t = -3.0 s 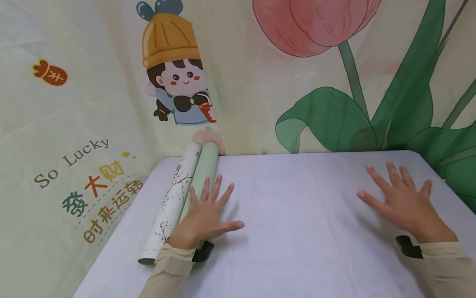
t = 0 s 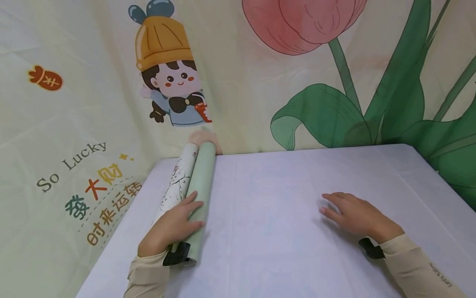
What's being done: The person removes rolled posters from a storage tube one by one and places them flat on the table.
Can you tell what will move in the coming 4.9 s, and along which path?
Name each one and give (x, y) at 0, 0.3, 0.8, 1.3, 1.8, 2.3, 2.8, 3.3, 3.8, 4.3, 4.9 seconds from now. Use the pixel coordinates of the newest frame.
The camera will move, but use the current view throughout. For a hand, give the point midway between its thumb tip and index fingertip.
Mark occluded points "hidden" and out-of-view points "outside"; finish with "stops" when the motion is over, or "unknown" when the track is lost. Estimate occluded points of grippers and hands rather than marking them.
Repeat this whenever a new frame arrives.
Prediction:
pale green storage tube: (199, 197) (200, 196) (207, 196) (215, 195) (231, 193) (245, 191) (254, 190) (254, 187) (259, 184) (267, 183) (268, 185)
left hand: (193, 210) (197, 210) (207, 214) (219, 214) (234, 205) (249, 208) (266, 205) (264, 202) (255, 192) (246, 185) (246, 183)
right hand: (307, 201) (307, 201) (306, 202) (301, 205) (297, 205) (285, 209) (282, 210) (281, 212) (286, 205) (297, 197) (313, 189)

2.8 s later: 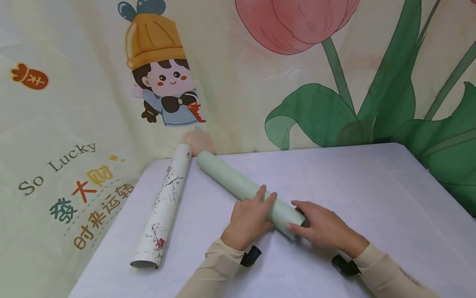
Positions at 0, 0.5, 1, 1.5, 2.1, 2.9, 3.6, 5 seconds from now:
pale green storage tube: (248, 191) (248, 188) (253, 185) (261, 184) (262, 186) (259, 187) (257, 183) (254, 184)
left hand: (261, 206) (259, 203) (249, 193) (240, 185) (240, 184) (242, 185) (240, 181) (238, 182)
right hand: (277, 211) (275, 213) (280, 206) (292, 197) (308, 189) (310, 181) (316, 178) (313, 184)

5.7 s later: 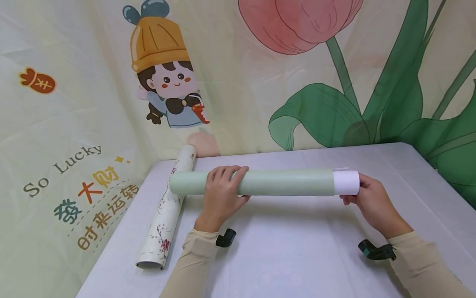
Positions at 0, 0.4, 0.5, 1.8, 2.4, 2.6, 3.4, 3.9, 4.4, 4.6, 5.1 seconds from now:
white-backed champions poster: (346, 182) (349, 176) (350, 176) (351, 167) (359, 162) (363, 163) (378, 166) (383, 164) (390, 164) (395, 162) (400, 162)
right hand: (327, 178) (335, 171) (337, 170) (328, 171) (344, 165) (334, 170) (334, 169) (338, 167) (338, 168) (348, 164) (363, 161)

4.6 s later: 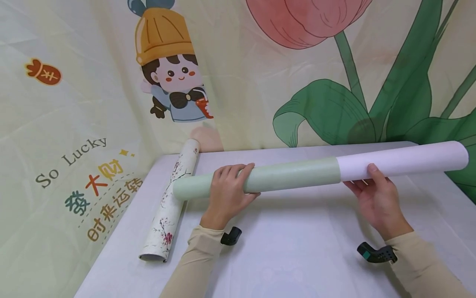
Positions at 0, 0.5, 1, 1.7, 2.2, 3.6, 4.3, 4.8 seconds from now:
pale green storage tube: (256, 179) (255, 179) (255, 178) (257, 178) (262, 172) (282, 155) stops
white-backed champions poster: (402, 161) (408, 161) (414, 163) (426, 166) (422, 166) (395, 169) (390, 172) (387, 172)
left hand: (244, 178) (244, 178) (243, 178) (245, 179) (250, 171) (273, 156) (272, 154) (270, 152)
right hand: (353, 162) (369, 160) (386, 159) (405, 161) (401, 161) (373, 163) (370, 165) (366, 165)

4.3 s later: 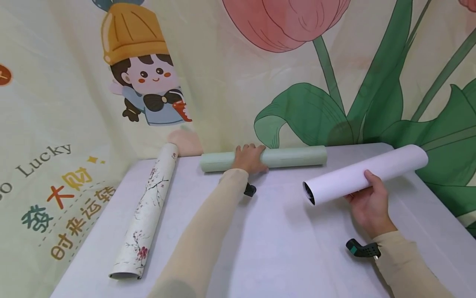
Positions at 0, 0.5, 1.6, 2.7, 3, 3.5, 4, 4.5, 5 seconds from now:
white-backed champions poster: (367, 175) (365, 176) (361, 177) (354, 178) (343, 179) (326, 186) (311, 199) (305, 206) (297, 209)
left hand: (254, 158) (252, 155) (245, 153) (241, 164) (242, 177) (243, 184) (246, 191) (258, 201) (269, 203)
right hand: (348, 168) (345, 169) (342, 170) (336, 172) (322, 175) (307, 182) (297, 191) (292, 196) (286, 197)

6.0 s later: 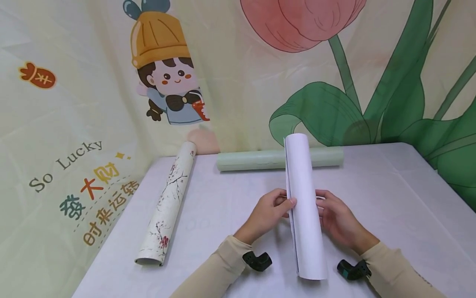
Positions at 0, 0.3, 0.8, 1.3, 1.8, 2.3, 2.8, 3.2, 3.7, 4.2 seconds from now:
white-backed champions poster: (304, 204) (302, 202) (298, 203) (299, 201) (299, 199) (291, 207) (282, 213) (283, 214) (283, 212) (281, 209)
left hand: (282, 197) (278, 191) (276, 192) (274, 189) (270, 190) (259, 197) (248, 204) (246, 208) (241, 205) (237, 203)
right hand: (299, 194) (299, 194) (296, 191) (291, 194) (300, 187) (290, 196) (290, 202) (291, 204) (296, 203) (301, 203)

